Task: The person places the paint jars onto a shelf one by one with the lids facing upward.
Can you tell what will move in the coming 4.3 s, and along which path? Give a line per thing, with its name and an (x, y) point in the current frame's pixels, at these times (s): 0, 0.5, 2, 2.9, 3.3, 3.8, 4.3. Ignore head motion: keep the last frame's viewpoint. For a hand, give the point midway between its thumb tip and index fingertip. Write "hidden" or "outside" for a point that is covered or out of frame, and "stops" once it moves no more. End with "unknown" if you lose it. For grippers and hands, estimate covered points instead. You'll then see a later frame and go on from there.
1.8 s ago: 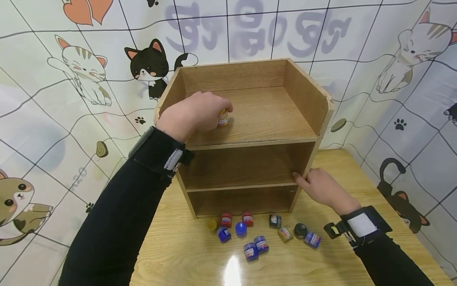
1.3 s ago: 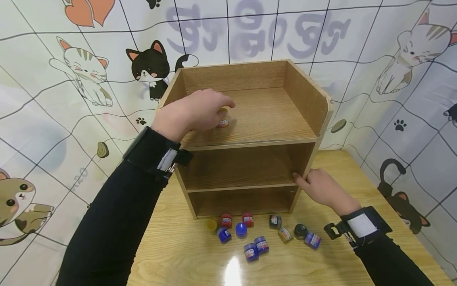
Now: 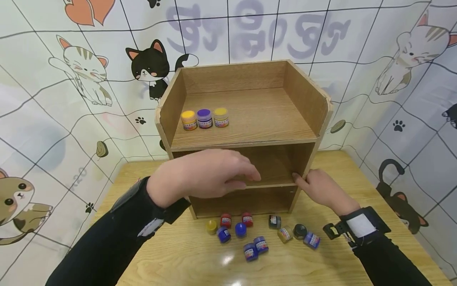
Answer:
left hand: (254, 185) (237, 214) (218, 229) (217, 225) (218, 227) (217, 231) (219, 224)

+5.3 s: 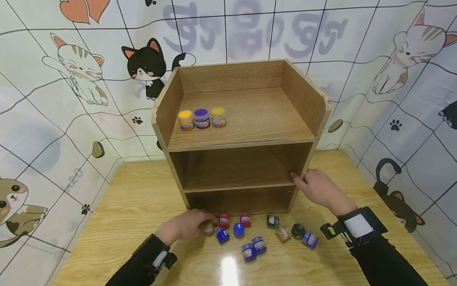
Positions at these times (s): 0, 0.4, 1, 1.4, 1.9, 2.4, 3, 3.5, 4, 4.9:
yellow paint jar: (208, 228) (207, 228) (207, 228) (207, 228) (208, 225) (210, 223) (218, 221) (225, 217) (232, 210) (241, 191)
left hand: (214, 225) (214, 226) (215, 225) (215, 224) (216, 222) (219, 220) (226, 217) (234, 214) (241, 208) (248, 189)

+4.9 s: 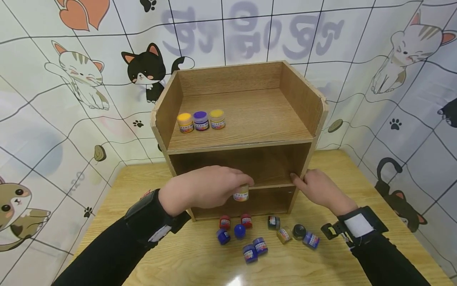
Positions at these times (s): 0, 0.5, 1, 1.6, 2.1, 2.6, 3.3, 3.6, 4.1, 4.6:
yellow paint jar: (241, 192) (242, 175) (243, 149) (238, 115) (235, 115) stops
left hand: (248, 189) (251, 172) (253, 145) (248, 113) (243, 112) (243, 114) (244, 108) (249, 112) (264, 134) (265, 162)

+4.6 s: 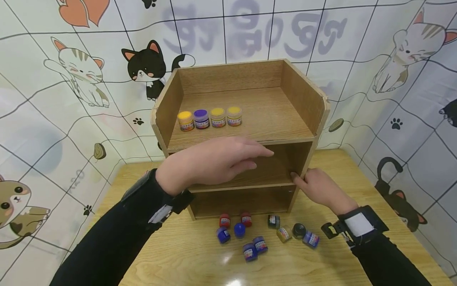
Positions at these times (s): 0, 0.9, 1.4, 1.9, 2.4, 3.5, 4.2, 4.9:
blue paint jar: (224, 234) (224, 234) (224, 234) (224, 234) (222, 237) (223, 246) (222, 242) (221, 241)
left hand: (266, 162) (239, 205) (229, 219) (229, 228) (227, 235) (225, 248) (227, 245) (228, 242)
right hand: (295, 175) (299, 182) (300, 183) (295, 178) stops

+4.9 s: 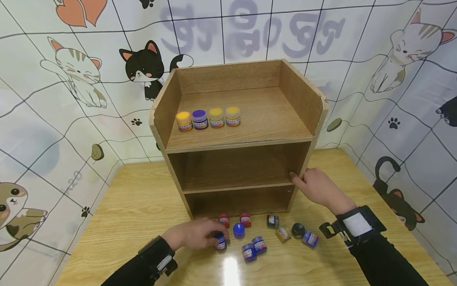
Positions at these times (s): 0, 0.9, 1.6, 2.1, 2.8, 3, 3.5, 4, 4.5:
blue paint jar: (220, 241) (221, 240) (224, 235) (229, 230) (241, 218) (245, 212) (256, 195) (261, 166) (260, 131)
left hand: (227, 243) (228, 241) (231, 235) (237, 229) (248, 219) (252, 214) (264, 195) (270, 165) (270, 127)

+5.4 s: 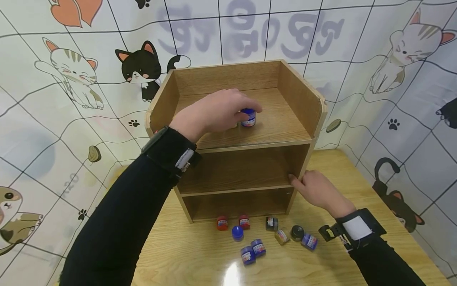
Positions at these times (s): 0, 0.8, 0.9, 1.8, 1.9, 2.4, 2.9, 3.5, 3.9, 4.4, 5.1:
left hand: (258, 115) (258, 116) (258, 115) (269, 151) (269, 160) (266, 201) (252, 221) (231, 222) (228, 224) (230, 233) (229, 231)

